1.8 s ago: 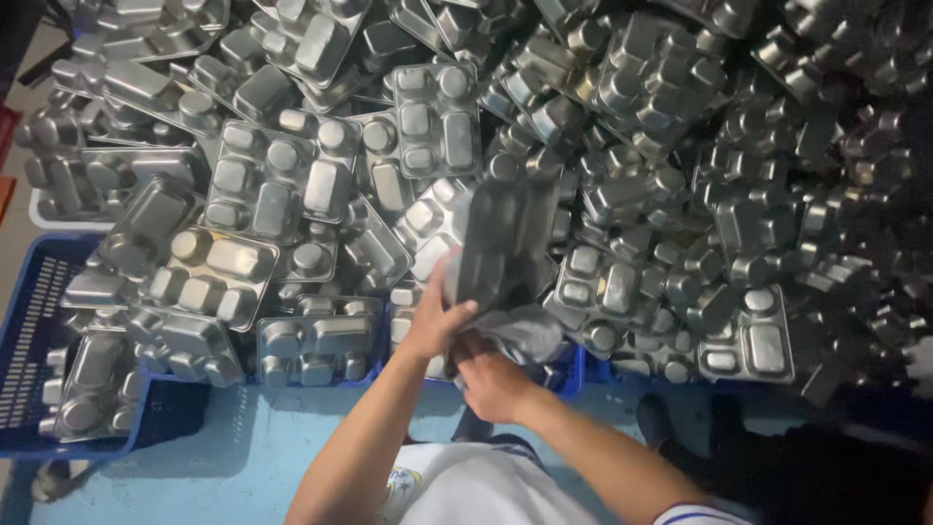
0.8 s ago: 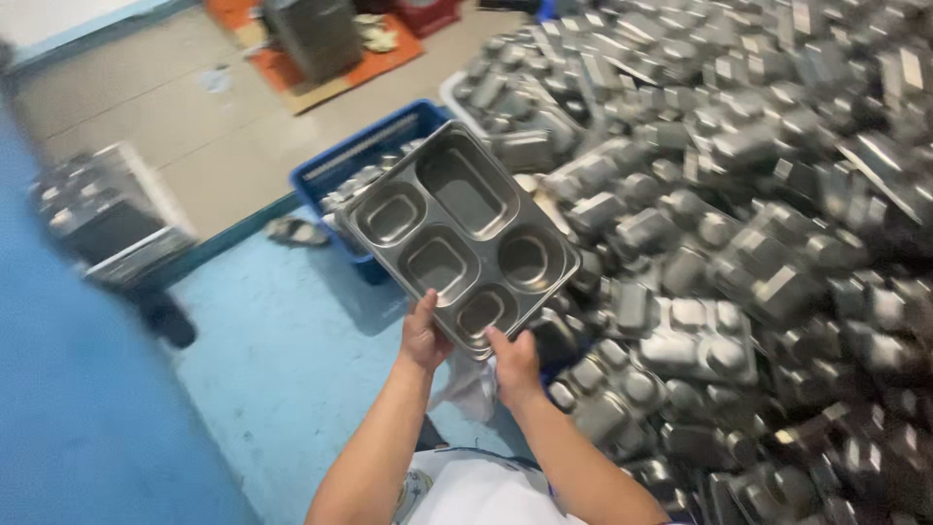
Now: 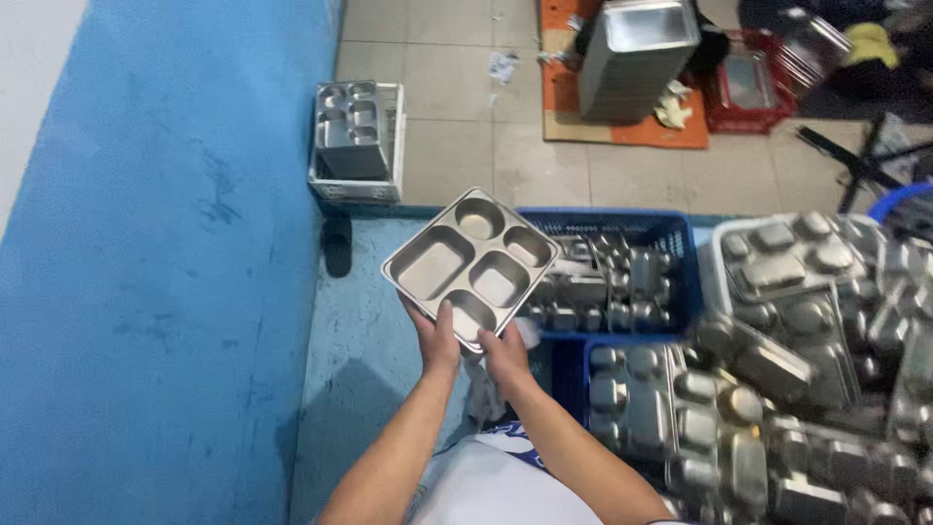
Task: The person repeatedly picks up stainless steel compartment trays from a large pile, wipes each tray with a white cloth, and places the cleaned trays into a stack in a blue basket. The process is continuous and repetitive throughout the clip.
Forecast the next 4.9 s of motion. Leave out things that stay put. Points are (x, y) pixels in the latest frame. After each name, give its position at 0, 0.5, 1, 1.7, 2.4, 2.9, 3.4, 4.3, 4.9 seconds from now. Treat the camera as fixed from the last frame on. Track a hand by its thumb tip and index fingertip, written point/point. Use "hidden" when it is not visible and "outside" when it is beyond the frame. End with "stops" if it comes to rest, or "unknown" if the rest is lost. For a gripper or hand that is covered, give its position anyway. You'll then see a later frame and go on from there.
steel compartment tray: (469, 268) (374, 164) (355, 102) (309, 40) (309, 40) hidden hidden hidden hidden
white cloth: (488, 382) (438, 242) (402, 177) (403, 152) (542, 196) (631, 382) (699, 489) outside outside
steel compartment tray: outside outside outside outside outside outside outside outside (738, 524)
left hand: (449, 307)/(405, 290) (344, 215)/(342, 214) (339, 157)/(337, 158) (394, 162)/(403, 141) (504, 188)/(516, 182) (620, 323)/(640, 318) (726, 434)/(737, 436) outside outside
right hand: (482, 337)/(487, 318) (424, 202)/(427, 209) (404, 140)/(407, 148) (411, 122)/(396, 104) (573, 207)/(578, 191) (687, 466)/(698, 462) outside outside outside

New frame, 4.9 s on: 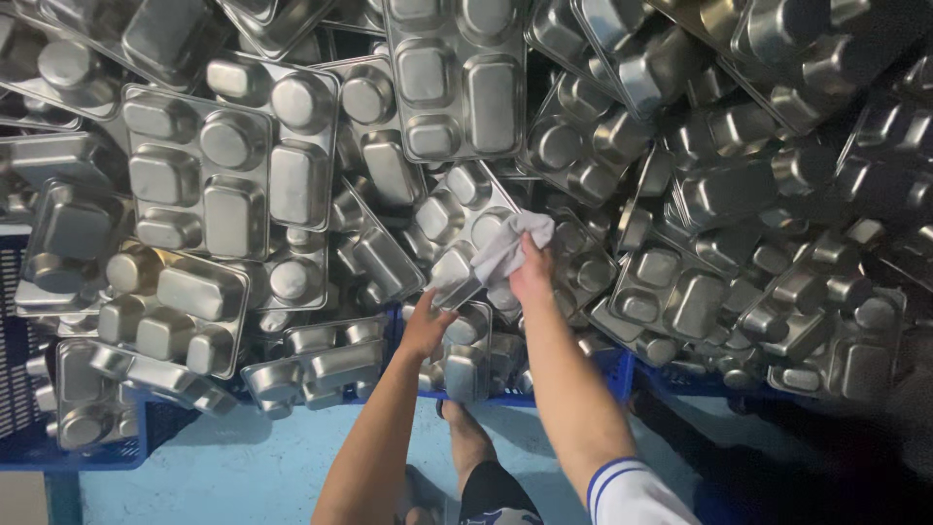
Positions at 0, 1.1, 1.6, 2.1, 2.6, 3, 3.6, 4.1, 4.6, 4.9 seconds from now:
white cloth: (510, 251) (605, 321) (629, 341) (646, 337) (627, 311) outside outside (523, 447) (598, 420) (577, 294)
steel compartment tray: (464, 229) (543, 291) (569, 305) (586, 302) (502, 328) (484, 371) (467, 279) (423, 311) (457, 340) (452, 347)
left hand: (456, 313)/(435, 287) (431, 331)/(409, 309) (414, 338)/(403, 318) (427, 314)/(409, 279) (457, 456)/(510, 331) (428, 482)/(505, 400) (357, 405)/(408, 370) outside/(333, 410) outside/(412, 452) outside/(419, 475)
right hand: (529, 234)/(531, 222) (638, 316)/(636, 308) (664, 336)/(671, 327) (675, 328)/(684, 316) (684, 345)/(718, 312) outside outside (493, 469)/(534, 425) (668, 427)/(619, 345) (576, 300)/(595, 235)

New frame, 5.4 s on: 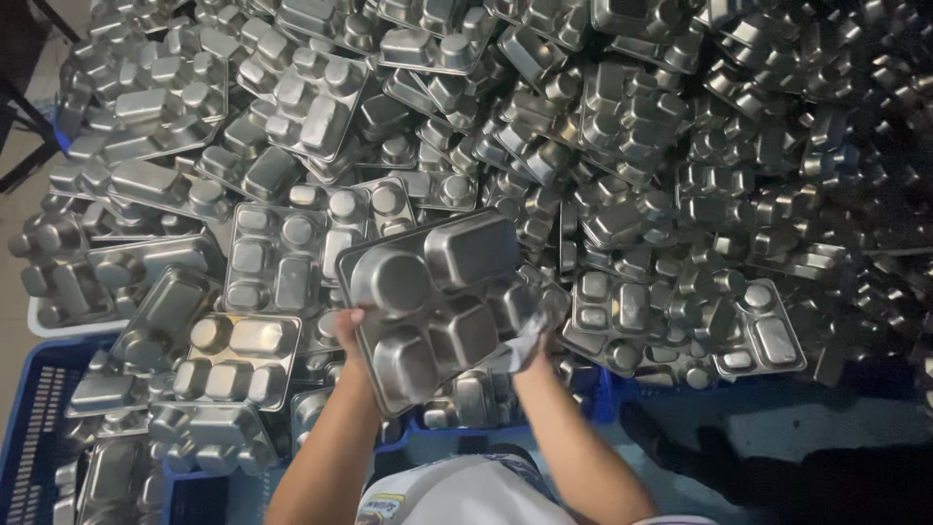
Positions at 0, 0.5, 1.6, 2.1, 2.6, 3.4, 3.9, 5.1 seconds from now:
white cloth: (522, 344) (499, 374) outside outside outside outside outside outside
steel compartment tray: (442, 303) (420, 284) outside outside outside outside outside outside
left hand: (351, 315)/(397, 286) (467, 386)/(467, 291) outside outside outside outside outside outside
right hand: (525, 286)/(512, 289) (488, 313)/(473, 319) outside outside outside outside outside outside

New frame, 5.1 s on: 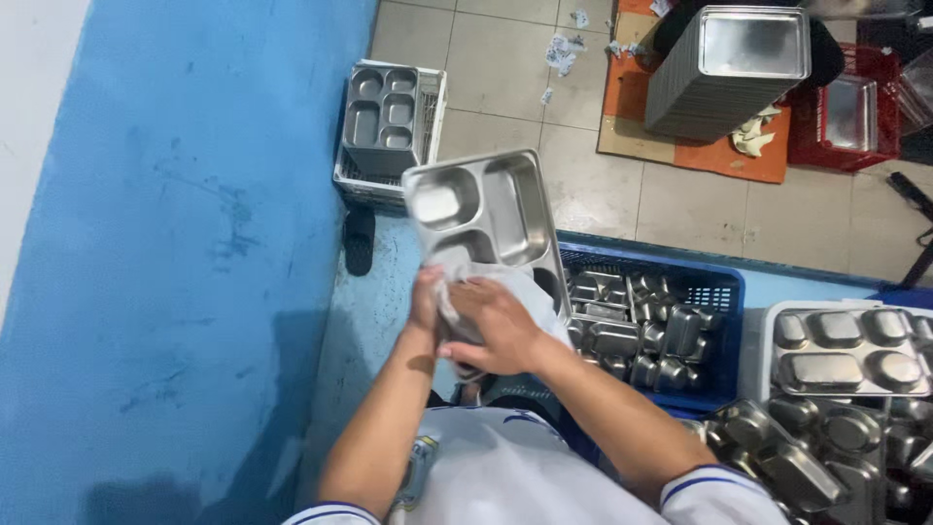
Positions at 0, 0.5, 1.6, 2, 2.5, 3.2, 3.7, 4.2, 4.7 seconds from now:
white cloth: (503, 296) (487, 292) (468, 334) (495, 284) (485, 289) (554, 268) (532, 234) (460, 320) (431, 240)
steel compartment tray: (485, 255) (470, 243) (460, 244) (457, 232) (476, 248) (410, 211) (404, 214) (414, 195) (374, 178)
left hand: (439, 267)/(461, 245) (419, 257)/(441, 218) (423, 273)/(435, 229) (419, 265)/(435, 224) (417, 273)/(443, 242) (342, 246)/(374, 213) (345, 246)/(377, 216) (378, 247)/(384, 215) (342, 215)/(316, 202)
right hand: (434, 353)/(442, 298) (428, 343)/(423, 268) (406, 343)/(423, 277) (403, 342)/(428, 265) (534, 253)/(528, 241) (582, 252)/(576, 232) (499, 284)/(479, 273) (489, 259)/(484, 256) (415, 200)/(428, 201)

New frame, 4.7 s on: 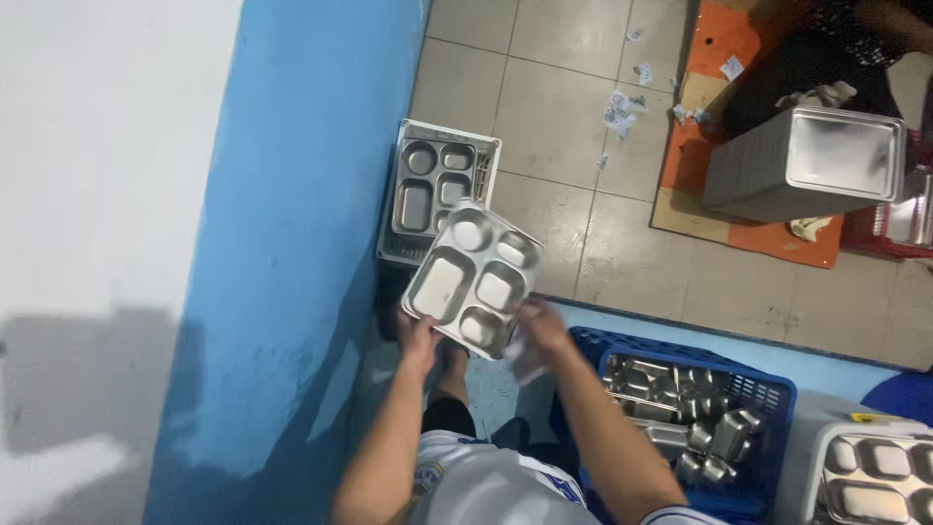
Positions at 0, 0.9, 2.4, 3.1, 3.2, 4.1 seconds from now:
white cloth: (528, 354) (519, 336) outside outside outside outside
steel compartment tray: (471, 280) (455, 212) hidden hidden hidden hidden
left hand: (434, 316)/(405, 294) (459, 309)/(426, 290) outside outside outside outside
right hand: (515, 310)/(525, 303) (517, 295)/(526, 294) outside outside outside outside

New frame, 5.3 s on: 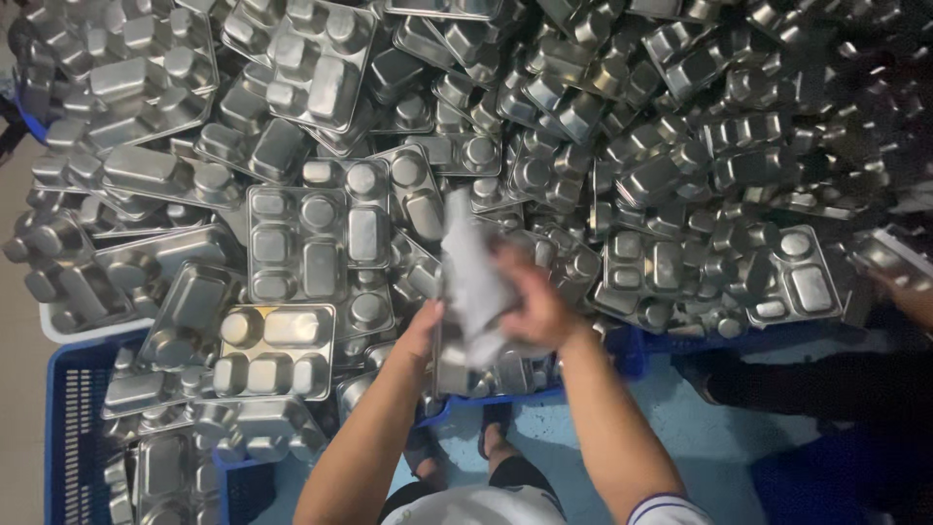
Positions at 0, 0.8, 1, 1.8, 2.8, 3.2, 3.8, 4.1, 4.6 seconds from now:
white cloth: (474, 277) (500, 305) (522, 331) (473, 331) outside outside outside outside outside
steel compartment tray: (466, 314) (450, 279) (440, 260) (392, 405) outside outside outside outside outside
left hand: (441, 306)/(470, 289) (407, 310)/(434, 286) (376, 307)/(397, 279) (316, 449)/(319, 421) outside outside outside outside outside
right hand: (503, 304)/(510, 250) (499, 319)/(499, 292) (554, 305)/(539, 296) (469, 378)/(465, 351) outside outside outside outside outside

